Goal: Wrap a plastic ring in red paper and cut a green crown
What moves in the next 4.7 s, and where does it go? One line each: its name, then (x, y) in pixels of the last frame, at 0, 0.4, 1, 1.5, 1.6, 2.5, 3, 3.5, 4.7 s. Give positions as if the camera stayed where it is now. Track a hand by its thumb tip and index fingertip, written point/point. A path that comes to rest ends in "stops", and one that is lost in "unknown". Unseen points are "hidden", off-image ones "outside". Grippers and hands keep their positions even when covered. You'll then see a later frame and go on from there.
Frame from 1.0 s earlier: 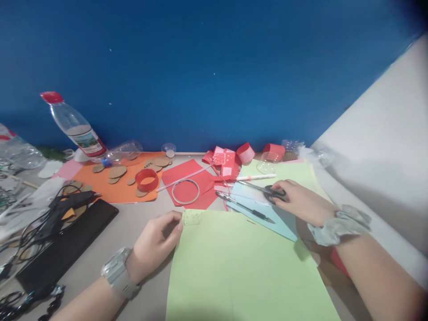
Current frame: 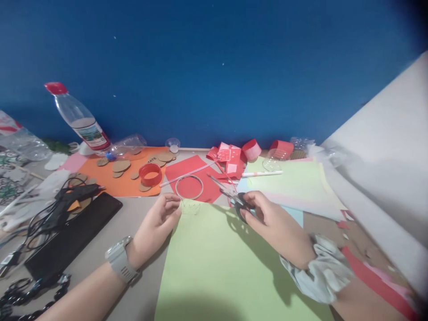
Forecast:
black-handled scissors: (234, 200) (211, 228) (218, 218) (218, 215) (225, 213) (222, 221) (217, 231) (223, 220) (242, 202)
light green paper sheet: (231, 266) (231, 266) (231, 266) (231, 266) (231, 266) (214, 269) (211, 272) (212, 265) (195, 160)
left hand: (180, 207)/(180, 201) (175, 209)/(178, 215) (190, 225)/(184, 217) (170, 206)/(169, 197) (184, 220)/(179, 203) (195, 251)/(186, 197) (193, 247)/(192, 229) (186, 217)/(183, 226) (193, 277)/(201, 218)
right hand: (241, 210)/(241, 204) (226, 235)/(222, 228) (229, 226)/(228, 218) (229, 224)/(227, 214) (230, 221)/(230, 212) (223, 235)/(225, 223) (226, 239)/(223, 229) (226, 234)/(232, 232) (230, 205)/(228, 214)

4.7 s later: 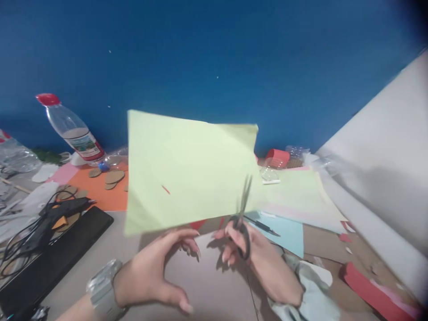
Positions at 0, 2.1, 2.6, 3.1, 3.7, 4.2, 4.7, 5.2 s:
black-handled scissors: (240, 218) hidden (225, 236) (224, 235) (223, 233) stops
light green paper sheet: (191, 174) (188, 205) stops
left hand: (188, 308)/(197, 235) (207, 211)/(211, 240) (207, 213)/(213, 241) (208, 212)/(210, 241) (204, 214)/(205, 239) (204, 213)/(207, 238) stops

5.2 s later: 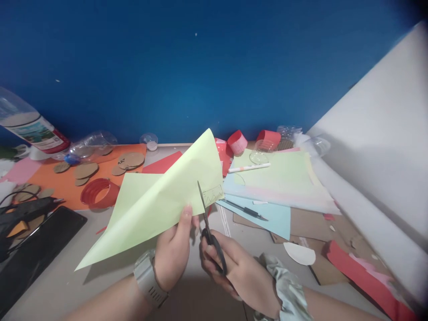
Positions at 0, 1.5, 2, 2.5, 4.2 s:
black-handled scissors: (207, 223) hidden hidden (274, 158) (244, 191)
light green paper sheet: (167, 196) hidden hidden (166, 190) (190, 164)

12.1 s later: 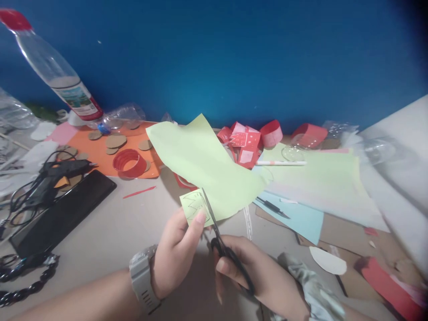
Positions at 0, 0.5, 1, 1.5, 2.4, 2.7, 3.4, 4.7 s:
black-handled scissors: (218, 235) (217, 234) (216, 233) (216, 233) (215, 232) (216, 233) (216, 234) (264, 219)
light green paper sheet: (206, 167) (205, 167) (204, 167) (204, 166) (204, 168) (205, 168) (206, 172) (197, 170)
left hand: (204, 209)/(215, 224) (205, 208)/(220, 210) (203, 210)/(206, 233) (203, 211)/(204, 236) (203, 212)/(208, 234) (205, 212)/(212, 232) (206, 214)/(208, 241) (231, 241)/(228, 261)
right hand: (217, 259)/(218, 272) (216, 260)/(217, 277) (216, 261)/(213, 272) (210, 260)/(215, 277) (209, 262)/(217, 274) (209, 258)/(210, 269) (210, 263)/(210, 271) (231, 220)/(232, 225)

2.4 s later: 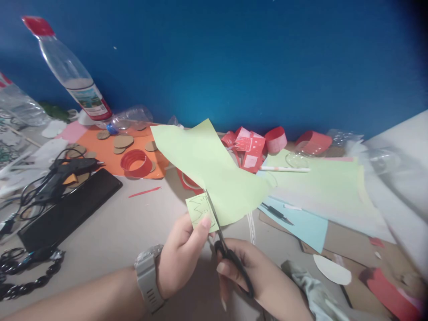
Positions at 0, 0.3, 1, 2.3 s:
black-handled scissors: (220, 234) (221, 235) (221, 236) (269, 224)
left hand: (209, 214)/(213, 235) (211, 214)/(217, 234) (212, 216)/(213, 242) (235, 243)/(232, 264)
right hand: (215, 263)/(221, 276) (215, 259)/(214, 271) (215, 264)/(214, 273) (235, 223)/(237, 228)

